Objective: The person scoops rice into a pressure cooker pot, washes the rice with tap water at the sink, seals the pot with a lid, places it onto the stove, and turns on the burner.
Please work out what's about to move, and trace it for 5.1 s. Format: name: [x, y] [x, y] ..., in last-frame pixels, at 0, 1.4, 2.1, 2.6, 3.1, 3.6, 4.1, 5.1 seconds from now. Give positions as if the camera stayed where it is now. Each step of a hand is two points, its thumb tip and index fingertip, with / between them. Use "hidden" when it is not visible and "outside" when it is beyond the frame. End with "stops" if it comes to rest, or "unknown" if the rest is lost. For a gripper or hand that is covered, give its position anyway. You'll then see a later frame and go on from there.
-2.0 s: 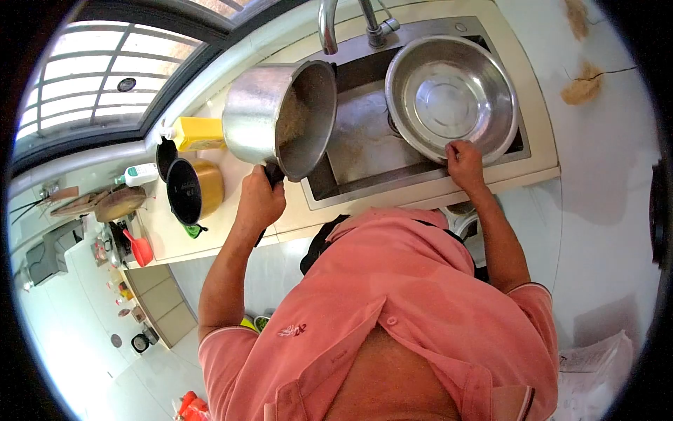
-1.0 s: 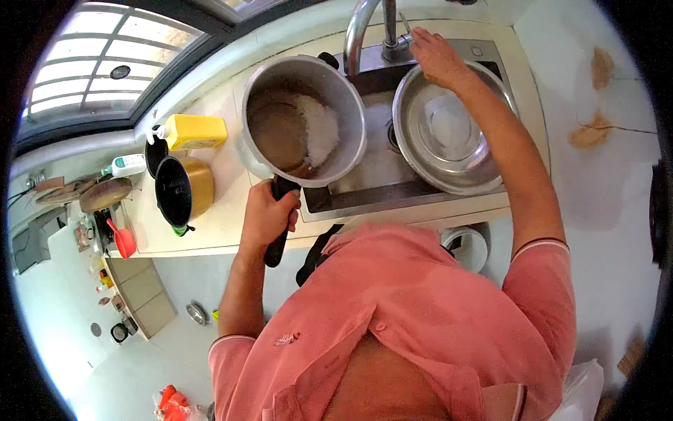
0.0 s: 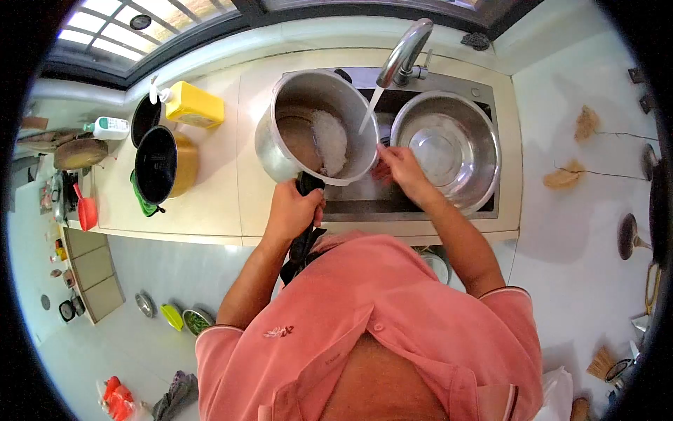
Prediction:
aluminium pressure cooker pot with black handle: [319, 127] [342, 122] [332, 123] [336, 121] [335, 121] [330, 129] [332, 135] [324, 146]
left hand: [321, 190]/[320, 199] [331, 188]/[330, 193] [328, 188]/[338, 184] [336, 186]/[335, 185] [334, 189]/[331, 191] [329, 195]/[327, 195] [331, 196]/[331, 201] [318, 209]/[315, 208]
right hand: [377, 148]/[375, 162] [390, 152]/[389, 157] [383, 145]/[393, 147] [386, 144]/[392, 143] [380, 154]/[380, 157] [428, 148]/[433, 152] [432, 182]/[436, 186] [438, 194]/[436, 193]

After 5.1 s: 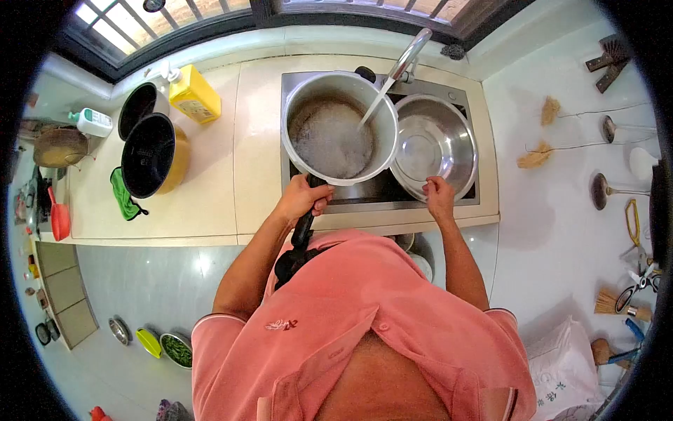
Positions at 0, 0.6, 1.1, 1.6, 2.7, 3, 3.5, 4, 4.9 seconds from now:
aluminium pressure cooker pot with black handle: [340, 128] [351, 131] [349, 128] [351, 132] [360, 126] [370, 129] stops
left hand: [333, 188]/[329, 188] [345, 187]/[344, 190] [347, 189]/[343, 191] [349, 188]/[344, 194] [358, 183]/[358, 187] [368, 189]/[363, 190] [371, 195]/[365, 198] stops
right hand: [430, 180]/[427, 181] [436, 154]/[433, 157] [429, 104]/[433, 106] [415, 84]/[425, 79] [401, 77]/[416, 68] [401, 79]/[415, 68] [395, 80]/[411, 67] [391, 75]/[407, 61] [391, 73]/[406, 60]

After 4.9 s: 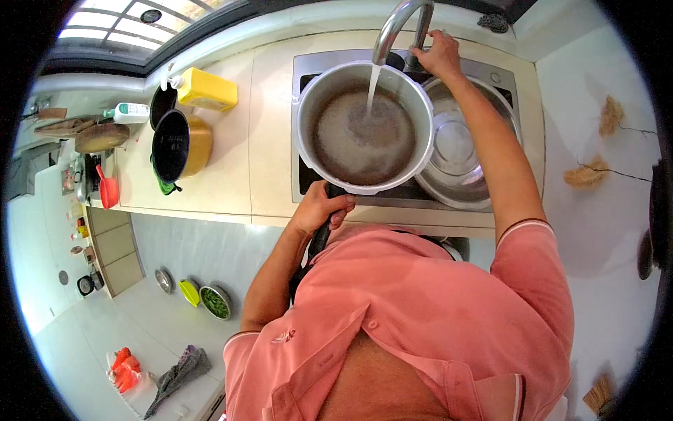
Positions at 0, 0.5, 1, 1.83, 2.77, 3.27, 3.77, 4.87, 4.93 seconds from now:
aluminium pressure cooker pot with black handle: [365, 127] [364, 128] [362, 129] [355, 132] [231, 204] [198, 243] [183, 264] [156, 287] [153, 286]
chrome faucet lever: [430, 41] [431, 42] [432, 42] [431, 39] [424, 53] stops
left hand: [355, 200]/[350, 201] [355, 201]/[349, 203] [353, 203]/[348, 203] [346, 204]/[340, 206] [257, 261]/[261, 258] [230, 289]/[233, 284] [214, 298]/[217, 296] [176, 305]/[179, 304] [173, 304]/[176, 303]
right hand: [411, 49]/[430, 33] [412, 50]/[431, 33] [412, 49]/[432, 33] [417, 54]/[434, 30] [378, 137]/[378, 134] [317, 175]/[320, 171] [295, 169]/[304, 165] [170, 231]/[173, 227] [166, 233]/[168, 229]

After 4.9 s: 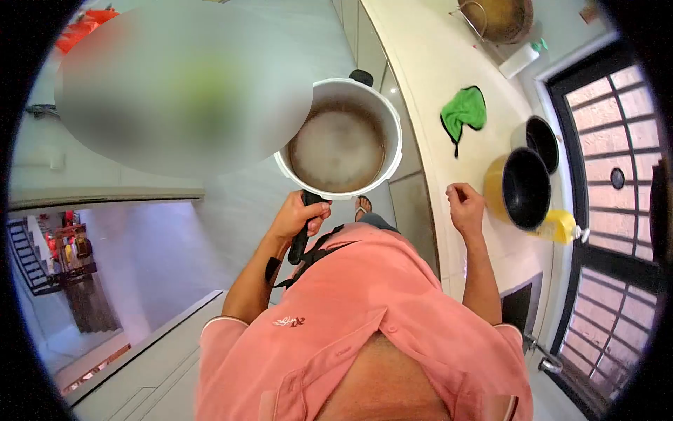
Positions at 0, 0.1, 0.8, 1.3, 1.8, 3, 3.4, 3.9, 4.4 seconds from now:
aluminium pressure cooker pot with black handle: [339, 139] [333, 128] [305, 67] [337, 75] [416, 148] [511, 277] [521, 307] [529, 335] [529, 342]
left hand: [329, 207]/[327, 206] [324, 195]/[322, 195] [281, 114]/[280, 116] [297, 121]/[297, 122] [364, 198]/[360, 199] [466, 297]/[464, 294] [484, 329]/[482, 325] [500, 350]/[497, 348] [503, 356]/[501, 354]
right hand: [450, 188]/[451, 189] [443, 174]/[445, 175] [410, 145]/[411, 149] [424, 195]/[425, 198] [463, 261]/[461, 262] [488, 353]/[484, 354] [512, 357]/[508, 357] [534, 353]/[528, 353] [539, 342]/[534, 344]

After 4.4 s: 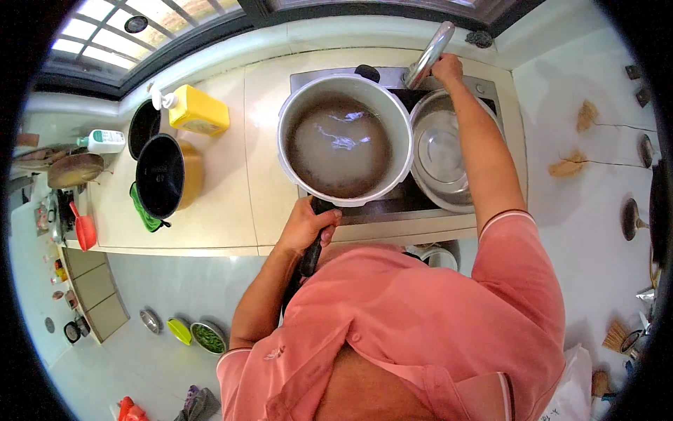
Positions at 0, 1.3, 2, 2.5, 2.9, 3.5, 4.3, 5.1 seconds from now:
aluminium pressure cooker pot with black handle: [345, 140] [325, 169] [192, 313] [160, 340] [143, 345] [123, 343] [97, 325] [76, 305]
chrome faucet lever: [437, 63] [426, 74] [426, 74] hidden hidden hidden hidden hidden
left hand: [341, 215]/[335, 217] [323, 245]/[317, 247] [224, 354]/[225, 353] [187, 360]/[191, 363] [159, 357]/[163, 358] [132, 348]/[134, 348] [102, 328]/[103, 327] [80, 311]/[81, 312]
right hand: [428, 55]/[435, 62] [421, 78]/[427, 82] [263, 256]/[266, 250] [171, 296]/[172, 291] [126, 291]/[128, 285] [109, 285]/[110, 280] [79, 274]/[80, 270] [65, 259]/[66, 256]

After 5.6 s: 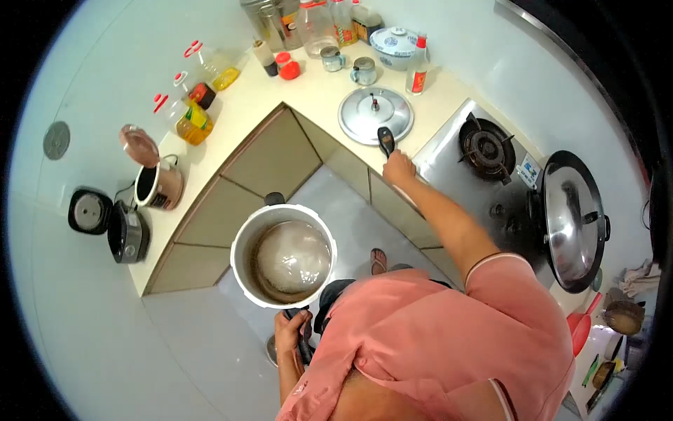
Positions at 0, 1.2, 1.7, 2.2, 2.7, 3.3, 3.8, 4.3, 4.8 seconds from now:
aluminium pressure cooker pot with black handle: [283, 256] [440, 114] [512, 127] [514, 123] [496, 121] [485, 127] [485, 129] [484, 128] [485, 123]
pressure cooker lid with black handle and red valve: [375, 115] [576, 176] [590, 204] [577, 165] [538, 112] [512, 116] stops
left hand: [306, 313]/[306, 313] [400, 155]/[399, 157] [482, 154]/[481, 157] [491, 151]/[487, 154] [492, 149]/[489, 153] [491, 148]/[490, 152] [492, 147]/[492, 153] [495, 133]/[491, 154] [493, 128]/[497, 154]
right hand: [391, 165]/[395, 159] [531, 259]/[536, 261] [548, 275]/[552, 277] [548, 234]/[552, 235] [528, 176]/[530, 180] [505, 174]/[509, 179] [500, 175]/[503, 182] [504, 157]/[497, 169] [503, 146]/[485, 157]

